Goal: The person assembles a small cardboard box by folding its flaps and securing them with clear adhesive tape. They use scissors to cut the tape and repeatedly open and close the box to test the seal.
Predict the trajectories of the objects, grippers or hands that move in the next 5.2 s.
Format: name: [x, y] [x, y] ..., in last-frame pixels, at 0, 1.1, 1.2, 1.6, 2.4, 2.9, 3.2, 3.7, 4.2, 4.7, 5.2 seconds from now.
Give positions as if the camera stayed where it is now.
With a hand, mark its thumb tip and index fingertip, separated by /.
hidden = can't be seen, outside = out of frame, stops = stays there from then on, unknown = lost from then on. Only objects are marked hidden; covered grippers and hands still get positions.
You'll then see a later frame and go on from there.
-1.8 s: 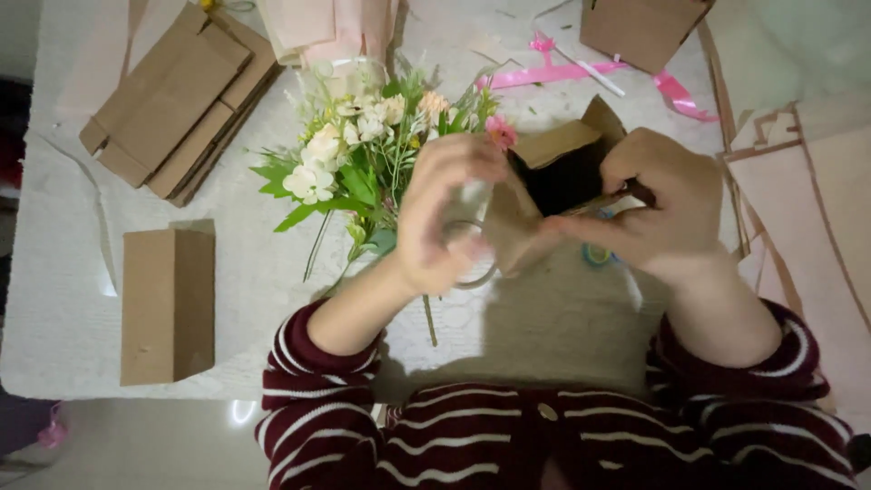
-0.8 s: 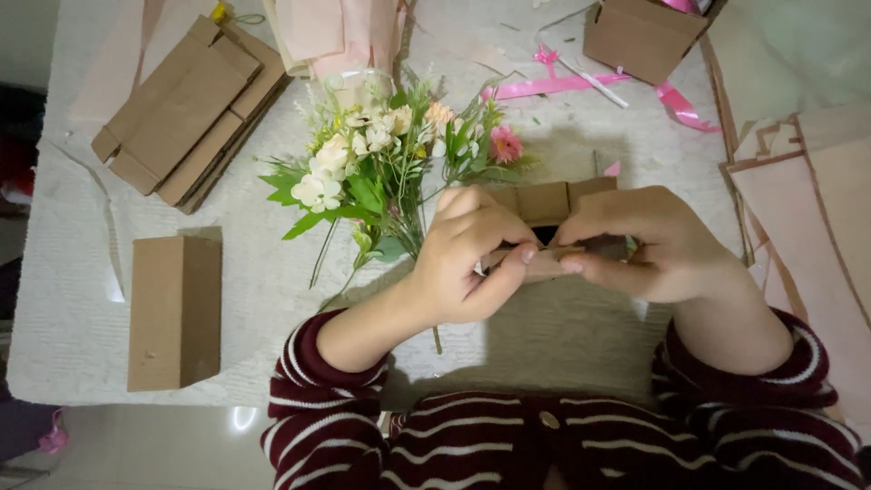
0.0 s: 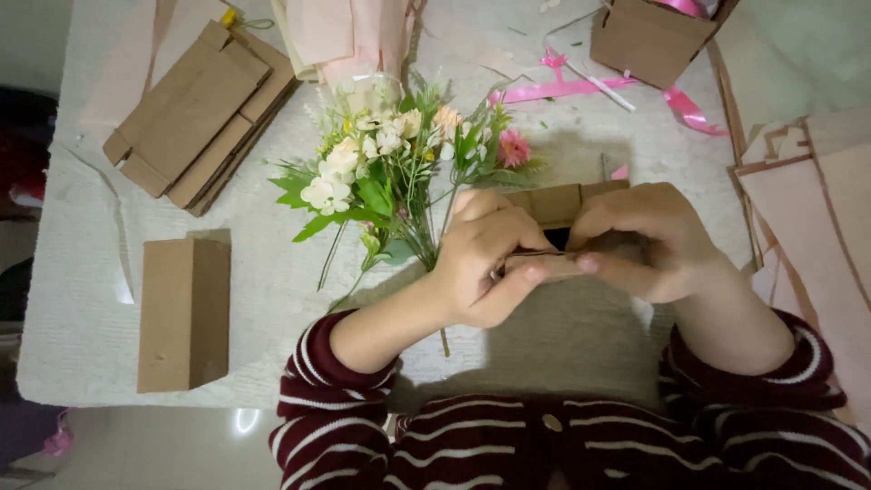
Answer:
left hand: [537, 266]/[546, 258] [553, 279]/[548, 266] [563, 265]/[554, 260] [572, 272]/[561, 264] [552, 244]/[522, 264] [547, 265]/[541, 270] [547, 251]/[530, 268] [546, 248]/[545, 266] [536, 242]/[540, 256] [546, 259]/[549, 246] [567, 265]/[556, 253]
right hand: [577, 259]/[577, 259] [561, 251]/[583, 265] [559, 246]/[584, 266] [584, 243]/[578, 279] [569, 278]/[568, 282] [569, 268]/[575, 278] [564, 271]/[572, 280] [574, 266]/[572, 263] [577, 265]/[569, 266] [583, 248]/[570, 250] [583, 252]/[573, 249]

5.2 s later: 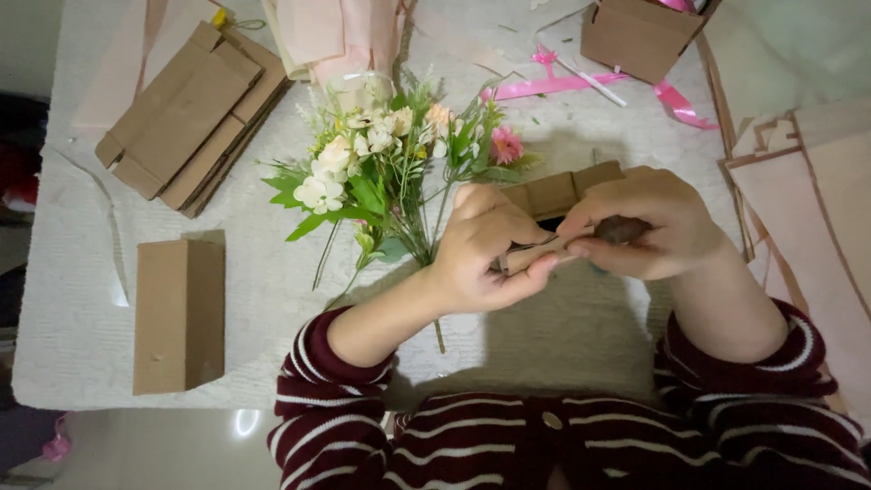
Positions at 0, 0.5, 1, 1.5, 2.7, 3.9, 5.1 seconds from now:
small brown cardboard box with flaps: [551, 218] [551, 216] [547, 219] [548, 221] [576, 233] [580, 194] [563, 203]
left hand: [556, 258]/[545, 247] [549, 244]/[537, 225] [553, 248]/[521, 233] [557, 270]/[527, 247] [566, 312]/[537, 276] [541, 263]/[566, 227] [569, 254]/[579, 236]
right hand: [572, 246]/[563, 243] [564, 238]/[558, 235] [563, 248]/[552, 236] [572, 260]/[542, 246] [610, 273]/[599, 262] [604, 177]/[593, 166] [569, 209]/[559, 176]

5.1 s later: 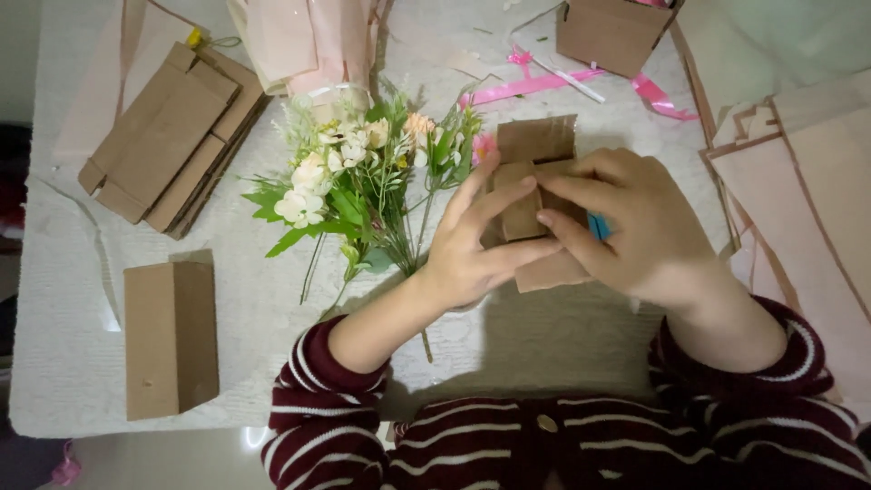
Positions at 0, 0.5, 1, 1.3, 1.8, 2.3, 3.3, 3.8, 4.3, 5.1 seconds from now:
small brown cardboard box with flaps: [540, 207] [539, 230] [540, 228] [542, 227] [552, 242] [552, 250] [565, 269] [529, 206] [527, 216] [528, 227]
left hand: [550, 257]/[559, 239] [577, 270]/[571, 265] [577, 277]/[580, 265] [539, 266]/[501, 169] [566, 296]/[532, 210] [561, 303]/[537, 216] [573, 329]/[548, 221] [535, 259]/[468, 146] [518, 230]/[507, 176] [516, 253]/[512, 217]
right hand: [545, 213]/[534, 180] [542, 232]/[526, 209] [554, 243]/[534, 204] [558, 246]/[540, 199] [562, 244]/[570, 235] [564, 253]/[567, 253] [561, 234]/[607, 227] [615, 296]/[599, 252] [570, 251]/[554, 228] [562, 230]/[547, 192]

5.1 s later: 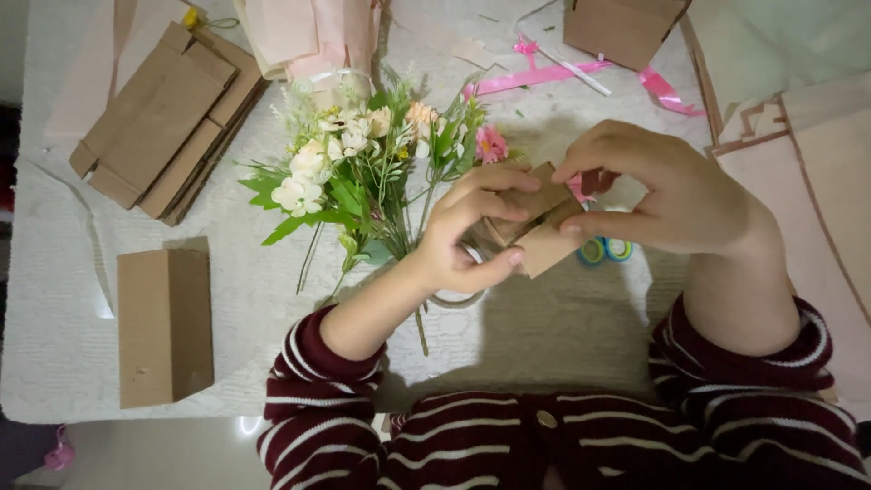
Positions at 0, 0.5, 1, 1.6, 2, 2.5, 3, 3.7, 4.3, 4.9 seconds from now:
small brown cardboard box with flaps: [535, 225] [542, 240] [559, 264] [536, 229] [511, 200] [518, 211] [516, 216] [537, 224] [534, 237] [550, 233]
left hand: [522, 251]/[520, 214] [533, 265]/[519, 238] [550, 294]/[546, 270] [521, 252]/[519, 227] [490, 222]/[500, 185] [481, 187]/[491, 164] [465, 189]/[488, 178] [490, 261]/[489, 223] [500, 291]/[497, 280] [531, 319]/[527, 304]
right hand: [569, 228]/[555, 189] [571, 244]/[558, 214] [590, 268]/[580, 244] [568, 233]/[553, 203] [537, 215]/[534, 139] [581, 251]/[580, 224] [588, 325]/[577, 273] [610, 200]/[603, 201] [591, 246]/[578, 224] [621, 222]/[557, 168]

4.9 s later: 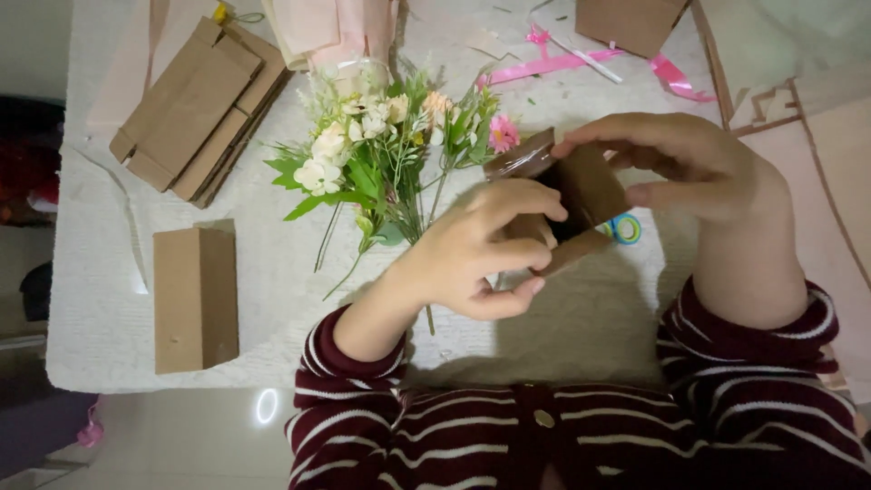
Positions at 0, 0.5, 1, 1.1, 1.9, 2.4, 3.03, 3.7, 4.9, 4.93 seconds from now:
small brown cardboard box with flaps: [558, 201] [555, 206] [545, 208] [541, 204] [558, 243] [555, 240] [549, 218] [582, 199] [553, 176] [552, 174]
left hand: [539, 280]/[536, 268] [547, 292]/[543, 274] [561, 240]/[520, 164] [551, 235]/[509, 139] [568, 277]/[550, 204] [570, 273]/[550, 208] [525, 188]/[528, 166] [528, 212]/[526, 192] [536, 223]/[497, 173] [534, 224]/[498, 174]
right hand: [625, 190]/[565, 141] [581, 222]/[567, 189] [573, 227]/[543, 130] [569, 222]/[545, 142] [595, 262]/[578, 243] [596, 253]/[571, 226] [602, 252]/[601, 246] [672, 194]/[673, 202] [587, 214]/[564, 161] [585, 218]/[565, 161]

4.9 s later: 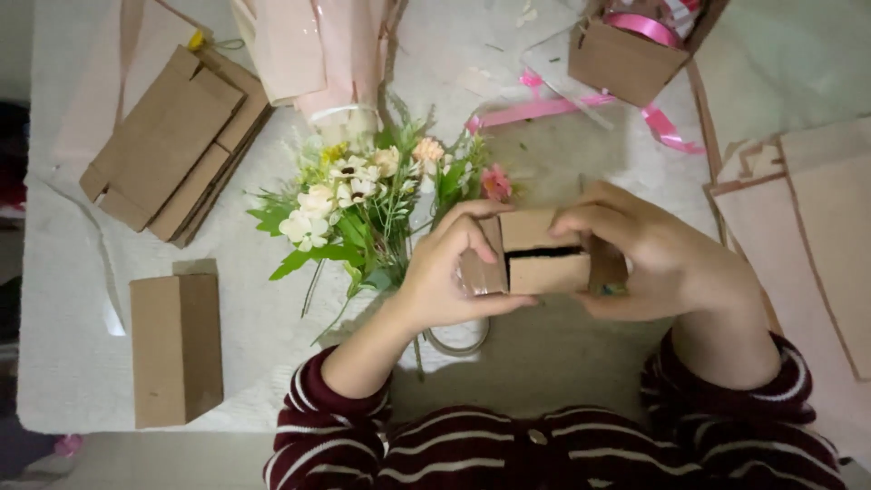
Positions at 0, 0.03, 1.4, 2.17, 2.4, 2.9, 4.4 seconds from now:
roll of clear adhesive tape: [455, 324] [455, 324] [473, 386] [526, 347] [525, 354] [528, 366] [521, 350]
left hand: [528, 303]/[488, 256] [526, 303]/[489, 256] [468, 374]/[458, 369] [501, 376]/[499, 355] [527, 387]/[533, 363] [540, 381]/[523, 377] [530, 388]/[493, 364]
right hand: [578, 290]/[556, 242] [576, 294]/[557, 242] [647, 354]/[645, 327] [575, 374]/[569, 390] [569, 364]/[557, 391] [547, 377]/[570, 387] [562, 364]/[575, 380]

